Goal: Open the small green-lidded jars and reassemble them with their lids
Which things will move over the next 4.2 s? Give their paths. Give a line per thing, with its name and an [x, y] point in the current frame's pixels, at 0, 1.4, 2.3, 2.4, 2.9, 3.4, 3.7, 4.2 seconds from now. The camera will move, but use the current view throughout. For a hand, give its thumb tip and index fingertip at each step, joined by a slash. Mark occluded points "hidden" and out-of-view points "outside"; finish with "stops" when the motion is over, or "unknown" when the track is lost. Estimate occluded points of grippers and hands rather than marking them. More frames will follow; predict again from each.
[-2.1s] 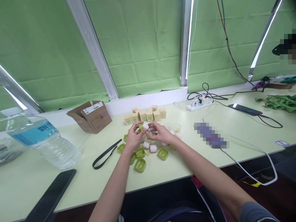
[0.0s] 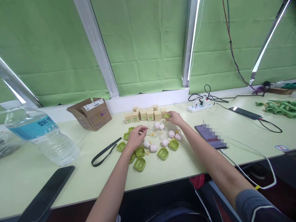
green square lid: [173, 145] [173, 145] [172, 148] [172, 147] [149, 124] [147, 130] stops
small clear jar: [167, 120] [165, 125] stops
small yellow clip: hidden hidden hidden [171, 134] [154, 117] [150, 130] [150, 132] hidden
left hand: [147, 131]/[148, 130] [165, 141]/[162, 141] [174, 152]/[173, 147] [172, 152]/[174, 147] [154, 129]/[152, 120] [150, 137]/[149, 125] [148, 135]/[149, 125] [149, 134]/[149, 126]
right hand: [167, 120]/[167, 114] [170, 140]/[169, 142] [175, 136]/[172, 137] [173, 133]/[171, 134] [153, 118]/[154, 116] [151, 132]/[149, 130] [149, 133]/[149, 134] [148, 133]/[148, 135]

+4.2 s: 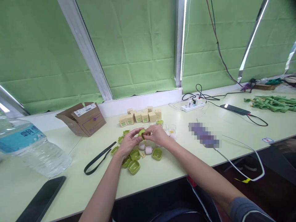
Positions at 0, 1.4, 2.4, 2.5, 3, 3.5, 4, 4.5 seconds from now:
pale pink rounded piece: [148, 150] [148, 150] [149, 151] [149, 151] [148, 126] [145, 130] stops
left hand: [143, 137]/[144, 129] [140, 132]/[138, 133] [137, 131]/[137, 125] [137, 131]/[136, 124] [139, 132]/[137, 124] [141, 133]/[140, 126] stops
right hand: [143, 136]/[143, 138] [146, 131]/[145, 134] [146, 151]/[149, 144] [148, 156]/[150, 147] [149, 128]/[145, 125] [144, 133]/[144, 128] stops

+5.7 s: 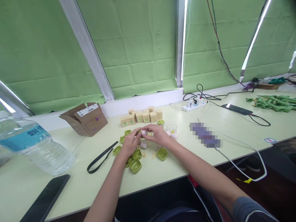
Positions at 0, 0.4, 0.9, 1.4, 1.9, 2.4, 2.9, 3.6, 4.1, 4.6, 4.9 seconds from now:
green square lid: hidden hidden hidden [137, 131] [140, 131] [141, 131] [143, 132] [154, 118] [168, 121] stops
small clear jar: hidden hidden hidden hidden [151, 131] [150, 129] [148, 132] [155, 122] [168, 125] stops
left hand: [142, 133]/[144, 129] [141, 133]/[142, 129] [139, 131]/[141, 129] [143, 133]/[139, 124] [144, 135]/[141, 127] [145, 135]/[142, 126] [144, 134]/[144, 127] [139, 132]/[140, 126] [140, 134]/[143, 128] [141, 134]/[144, 130] [143, 135]/[147, 135]
right hand: [144, 136]/[141, 130] [143, 137]/[139, 131] [142, 136]/[138, 129] [149, 124]/[147, 125] [150, 135]/[151, 128] [147, 134]/[144, 121] [145, 132]/[141, 125] [151, 121]/[153, 114] [166, 124]/[167, 120] [171, 138]/[168, 139] [171, 139]/[170, 141]

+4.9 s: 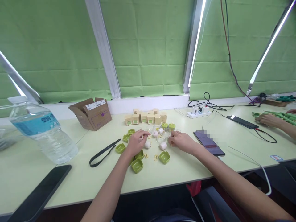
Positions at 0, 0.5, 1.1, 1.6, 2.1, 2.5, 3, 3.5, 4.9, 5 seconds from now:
green square lid: [164, 157] [164, 157] [144, 131] [146, 135] [146, 136] [148, 134] [150, 134] [150, 135] [142, 129] [142, 129]
small yellow clip: [171, 144] [161, 130] [148, 132] hidden hidden hidden [146, 134] [144, 135] hidden hidden
left hand: [147, 135]/[151, 136] [164, 165]/[170, 155] [146, 136]/[146, 127] [147, 139]/[150, 132] [147, 139]/[150, 132] [150, 138]/[149, 130] [148, 134]/[149, 135] [144, 134]/[142, 136] [143, 130]/[142, 125] [143, 131]/[142, 124]
right hand: [174, 143]/[173, 144] [163, 130]/[162, 128] [150, 134]/[148, 133] [150, 135]/[148, 138] [148, 136]/[147, 139] [153, 131]/[151, 130] [154, 133]/[156, 139] [152, 133]/[155, 138] [165, 152]/[158, 145] [162, 150]/[157, 145]

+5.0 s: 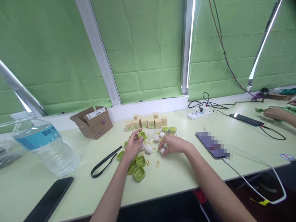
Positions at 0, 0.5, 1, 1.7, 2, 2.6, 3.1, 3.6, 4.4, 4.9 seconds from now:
green square lid: [142, 135] [146, 136] [146, 137] hidden hidden hidden hidden [146, 140] [145, 139] [144, 136]
pale pink rounded piece: [163, 150] [152, 136] [151, 137] [151, 139] [150, 140] [149, 140] [149, 140] [150, 138] [149, 138] [148, 135]
small clear jar: hidden hidden hidden hidden hidden hidden hidden hidden [164, 140] [158, 136]
left hand: [143, 137]/[142, 129] [148, 141]/[147, 132] [149, 141]/[147, 133] [148, 141]/[149, 134] [147, 140]/[149, 135] [146, 139]/[148, 136] [145, 138]/[148, 135] [151, 143]/[149, 133] [148, 143]/[148, 134] [148, 140]/[144, 131]
right hand: [164, 156]/[159, 150] [152, 137]/[150, 132] [150, 140]/[150, 136] [149, 143]/[148, 136] [149, 143]/[146, 136] [149, 143]/[146, 137] [148, 142]/[145, 136] [154, 133]/[153, 133] [163, 145]/[163, 136] [156, 138]/[155, 127]

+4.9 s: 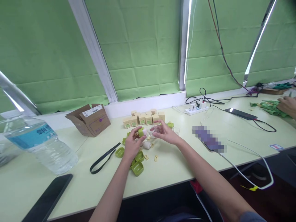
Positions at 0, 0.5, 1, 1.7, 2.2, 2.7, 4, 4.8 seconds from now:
green square lid: [141, 132] [144, 133] [148, 137] [148, 136] [158, 126] [179, 121] [178, 125] [178, 125]
pale pink rounded piece: [145, 131] [148, 132] [151, 137] hidden hidden hidden hidden hidden
small clear jar: [155, 131] [154, 136] [154, 137] [152, 138] [158, 131] [179, 126] [177, 129] [177, 129]
small yellow clip: hidden hidden hidden hidden hidden [153, 145] [151, 141] [149, 139]
left hand: [146, 136]/[142, 127] [148, 139]/[145, 129] [151, 142]/[149, 131] [148, 139]/[147, 135] [144, 135]/[145, 130] [145, 138]/[148, 134] [139, 136]/[143, 135] [144, 157]/[144, 152]
right hand: [154, 134]/[152, 123] [154, 130]/[149, 131] [153, 128]/[147, 133] [149, 136]/[144, 130] [157, 130]/[157, 124] [178, 125]/[177, 119] [153, 140]/[151, 141] [150, 140]/[149, 141]

